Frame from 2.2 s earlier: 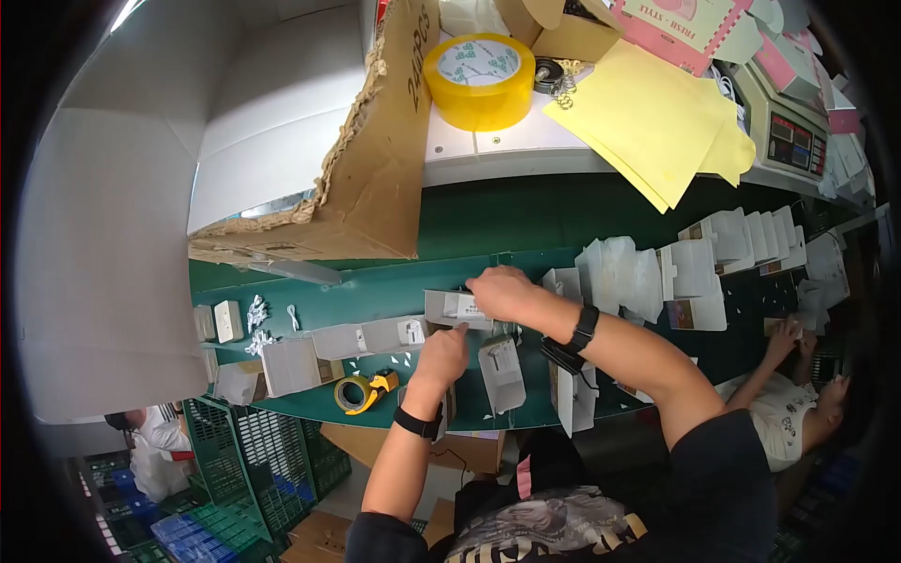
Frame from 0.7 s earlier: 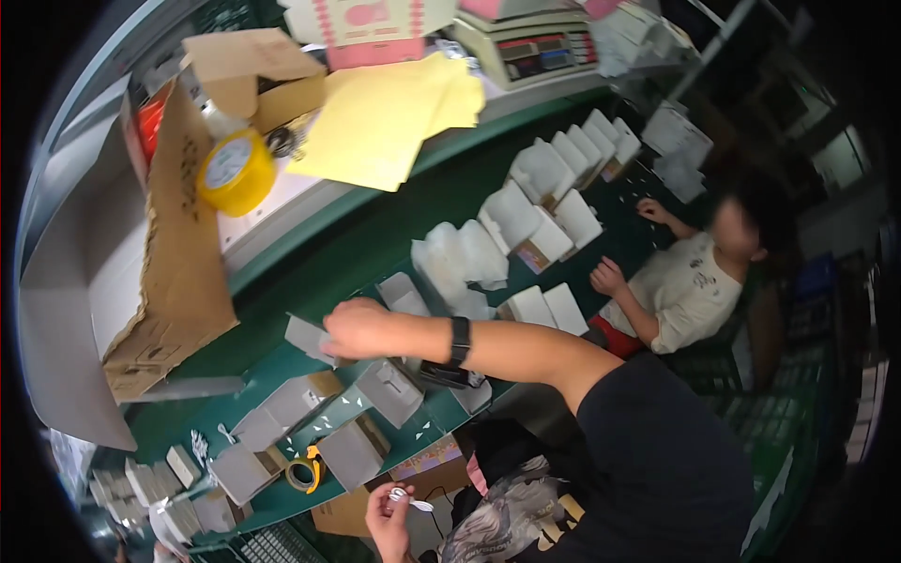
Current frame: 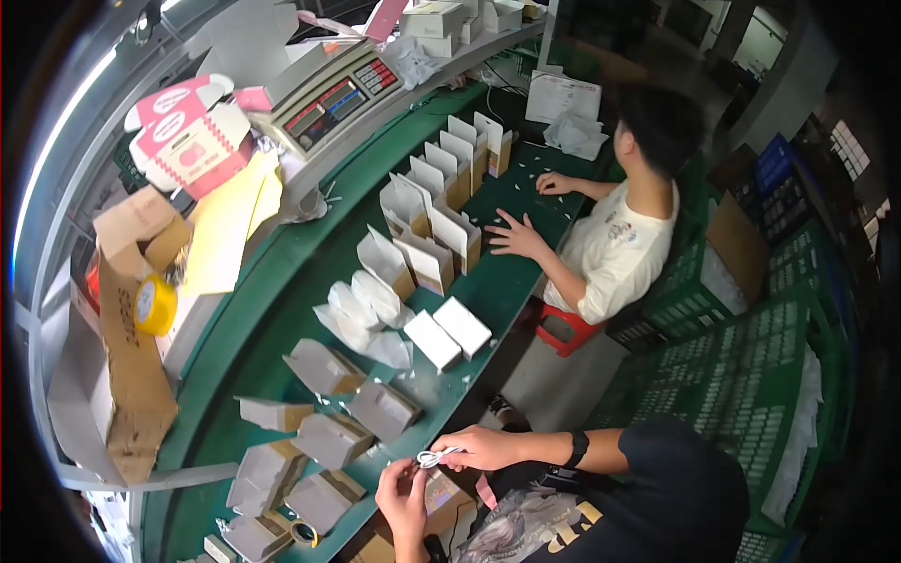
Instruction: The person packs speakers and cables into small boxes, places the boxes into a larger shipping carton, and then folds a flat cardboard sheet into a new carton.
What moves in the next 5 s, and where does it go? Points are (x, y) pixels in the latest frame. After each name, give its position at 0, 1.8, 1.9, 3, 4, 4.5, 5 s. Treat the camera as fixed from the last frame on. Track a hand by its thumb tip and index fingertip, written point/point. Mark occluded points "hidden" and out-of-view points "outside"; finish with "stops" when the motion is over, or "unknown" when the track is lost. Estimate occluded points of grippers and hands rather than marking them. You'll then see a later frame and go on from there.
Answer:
bunch of white cables: (242, 550) (242, 550) (242, 550) (253, 541) (415, 500) (471, 246) (492, 247)
left hand: (421, 471)/(410, 464) outside outside (256, 529)/(245, 540) (427, 499)/(415, 488) (510, 253)/(495, 242) (448, 467)/(451, 468)
right hand: (444, 458)/(436, 454) (543, 364)/(542, 360) (535, 384)/(534, 382) (472, 550)/(471, 547) (506, 467)/(505, 465) (593, 418)/(590, 421) (540, 408)/(539, 410)

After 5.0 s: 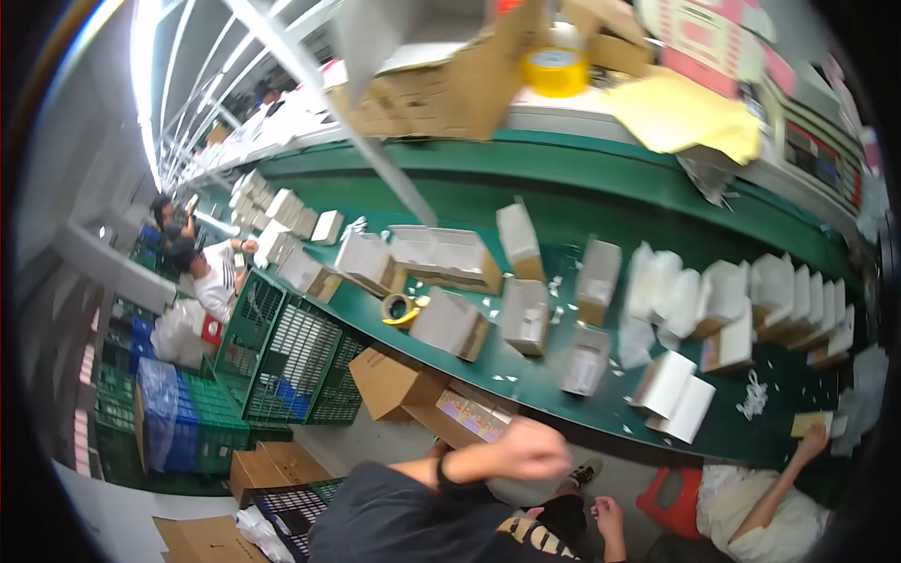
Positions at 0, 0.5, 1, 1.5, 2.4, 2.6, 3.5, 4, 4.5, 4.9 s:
bunch of white cables: (355, 227) (355, 227) (385, 228) (405, 237) (552, 462) (578, 436) (597, 407) (616, 402) (659, 381) (660, 379)
coiled white cable: hidden hidden hidden hidden hidden (689, 478) (777, 374) (759, 339) hidden hidden
coiled white cable: hidden hidden hidden hidden hidden hidden hidden hidden (718, 379) (786, 289)
left hand: (559, 456)/(557, 458) (351, 232)/(344, 226) (380, 236)/(378, 224) (402, 245)/(399, 238) (563, 472)/(556, 467) (589, 455)/(580, 460) (600, 431)/(609, 431) (620, 423)/(622, 425) (676, 396)/(675, 398) (666, 394)/(666, 398)
right hand: (597, 502)/(594, 501) (485, 484)/(485, 482) (466, 514)/(466, 511) (447, 495)/(449, 494) (568, 490)/(580, 469) (672, 494)/(678, 480) (774, 385)/(779, 376) (761, 358)/(769, 345) (721, 381)/(721, 365) (778, 321)/(788, 307)

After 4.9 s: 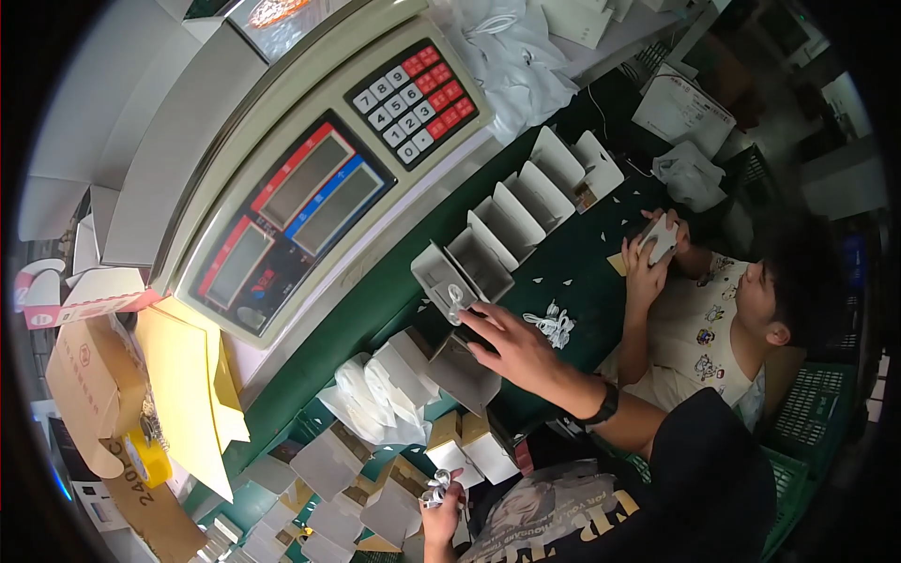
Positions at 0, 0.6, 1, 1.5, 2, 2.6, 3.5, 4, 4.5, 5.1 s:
bunch of white cables: (438, 488) (451, 480) (487, 460) (459, 447) (474, 441) (479, 449) (488, 450) hidden hidden hidden
coiled white cable: hidden hidden hidden hidden hidden hidden hidden (498, 438) (566, 189) hidden
open printed speaker box: (496, 241) (496, 241) (496, 241) (496, 241) (496, 241) (510, 264) (503, 245) stops
left hand: (456, 484)/(461, 477) (470, 472)/(476, 475) (490, 467)/(494, 469) (460, 452)/(476, 470) (475, 451)/(487, 469) (482, 457)/(490, 467) (487, 441)/(491, 438) (479, 429)/(479, 401) (501, 462)/(504, 453) (498, 486)/(501, 480)
right hand: (480, 346)/(477, 324) (516, 312)/(521, 297) (504, 442)/(488, 423) (540, 316)/(537, 302) (542, 296)/(542, 273) (535, 305)/(533, 295) (556, 241)/(564, 227) (510, 441)/(505, 432) (587, 210)/(591, 200) (538, 319)/(540, 309)

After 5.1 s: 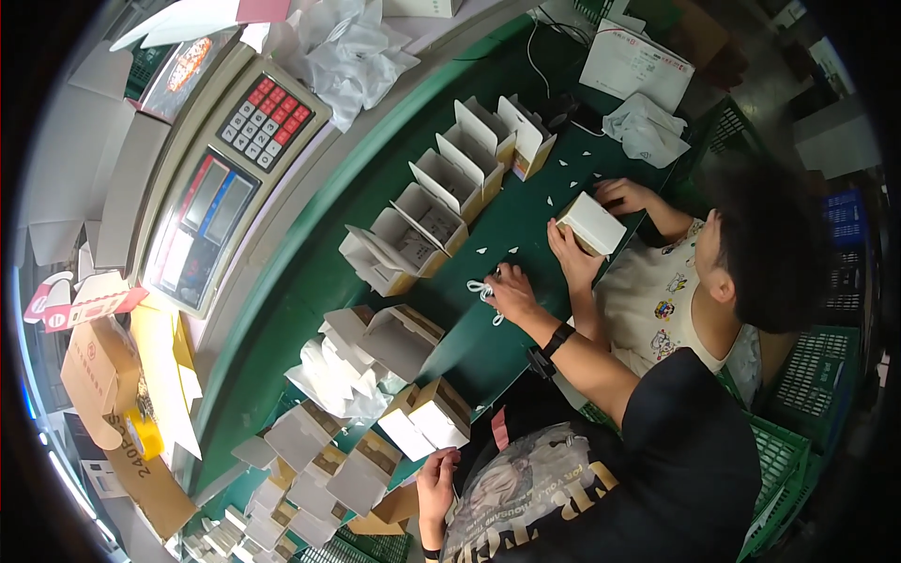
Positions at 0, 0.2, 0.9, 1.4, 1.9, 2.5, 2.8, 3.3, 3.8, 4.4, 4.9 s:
coiled white cable: (479, 289) (470, 297) (503, 97) hidden hidden hidden hidden hidden hidden hidden hidden
closed printed speaker box: (405, 425) (405, 425) (405, 425) (405, 425) (405, 425) (405, 425) (438, 398) (464, 434) (412, 524) (407, 492) (404, 471)
closed printed speaker box: (441, 415) (441, 415) (441, 415) (441, 415) (441, 415) (441, 415) (476, 382) (492, 395) (398, 500) (408, 475) (415, 458)
left hand: (449, 457)/(454, 451) (444, 458)/(448, 453) (449, 454)/(452, 450) (457, 468)/(461, 463) (467, 509)/(468, 502) (397, 412)/(387, 396) (407, 386)/(410, 367) (461, 421)/(449, 393) (416, 521)/(410, 509) (382, 460)/(381, 456) (405, 460)/(402, 458)
right hand: (489, 291)/(491, 280) (475, 289)/(475, 289) (498, 108)/(512, 108) (542, 109)/(549, 106) (465, 432)/(461, 395) (471, 428)/(483, 387) (489, 399)/(504, 368) (510, 411)/(513, 381) (428, 492)/(425, 491) (393, 438)/(391, 440) (402, 449)/(402, 444)

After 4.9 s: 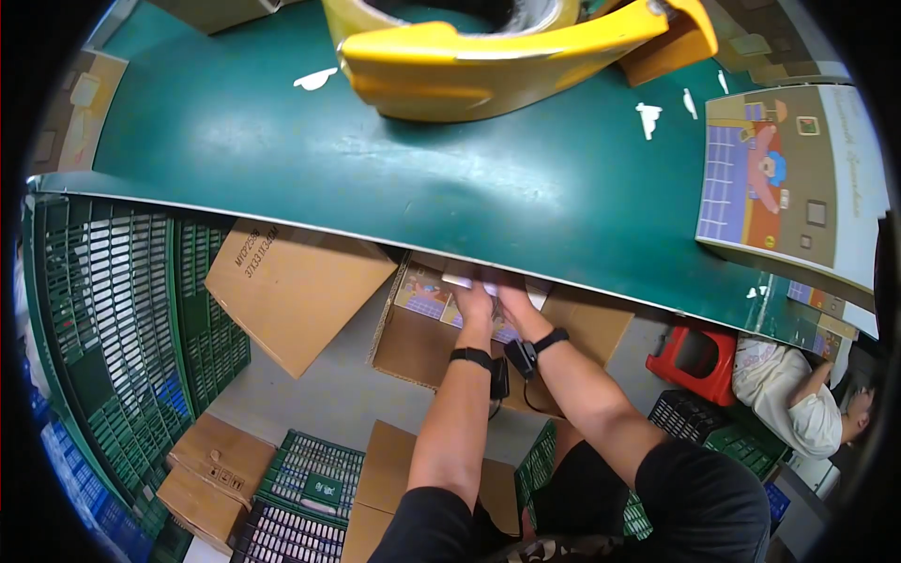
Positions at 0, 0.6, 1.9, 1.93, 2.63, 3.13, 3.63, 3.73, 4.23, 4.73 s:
closed printed speaker box: hidden hidden (677, 450) (658, 450) (508, 294) (528, 322) hidden hidden hidden hidden
open printed speaker box: (859, 282) (859, 282) (859, 282) (859, 282) (859, 282) (859, 282) (859, 282) (854, 274) (812, 287) (879, 310)
left hand: (477, 272)/(462, 264) (494, 390)/(483, 383) (672, 475)/(653, 437) (661, 479)/(639, 441) (519, 280)/(510, 281) (534, 321)/(525, 309) (749, 444)/(751, 406) (804, 385)/(812, 335) (817, 290)/(813, 255) unknown
right hand: (500, 256)/(495, 249) (506, 291)/(503, 285) (733, 451)/(740, 407) (714, 452)/(717, 411) (642, 504)/(639, 496) (679, 470)/(678, 456) (836, 320)/(844, 303) (830, 320)/(833, 307) (851, 254)/(848, 246) (872, 331)/(873, 286)

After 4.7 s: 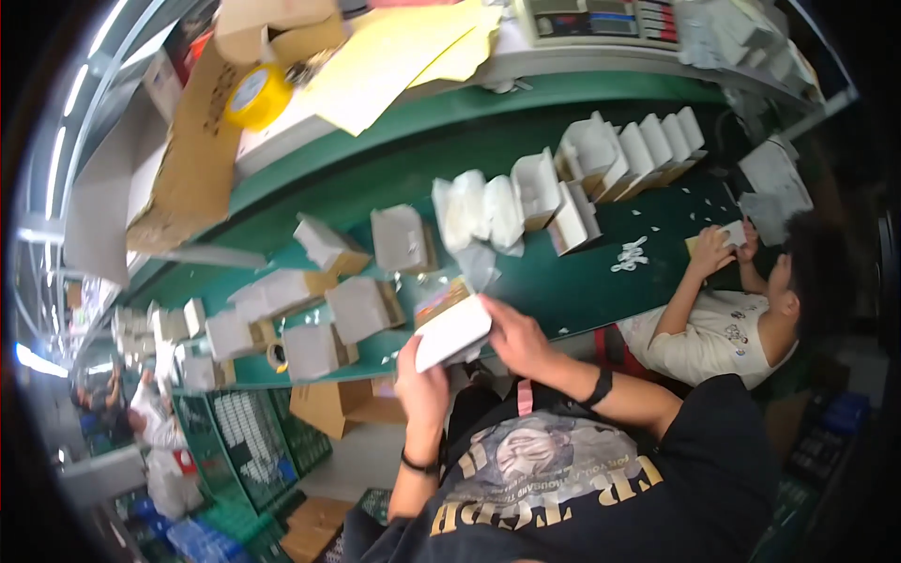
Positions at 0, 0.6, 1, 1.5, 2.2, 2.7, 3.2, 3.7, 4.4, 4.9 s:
speaker in white wrapping bag: (503, 213) (501, 209) (524, 266) (558, 312) (524, 301) (532, 311) (529, 302) (533, 311) (502, 391) (447, 359)
left hand: (428, 346)/(422, 328) (406, 352)/(392, 338) (454, 407)/(458, 404) (538, 312)/(536, 290) (482, 268)/(488, 269) (518, 313)/(516, 297) (500, 296)/(490, 285) (537, 334)/(519, 301) (503, 392)/(493, 366) (431, 347)/(430, 330)
right hand: (480, 334)/(483, 295) (496, 241)/(518, 210) (533, 301)/(560, 273) (571, 340)/(572, 308) (541, 327)/(533, 299) (539, 323)/(541, 286) (545, 300)/(546, 295) (562, 295)/(563, 272) (524, 388)/(527, 359) (464, 323)/(467, 318)

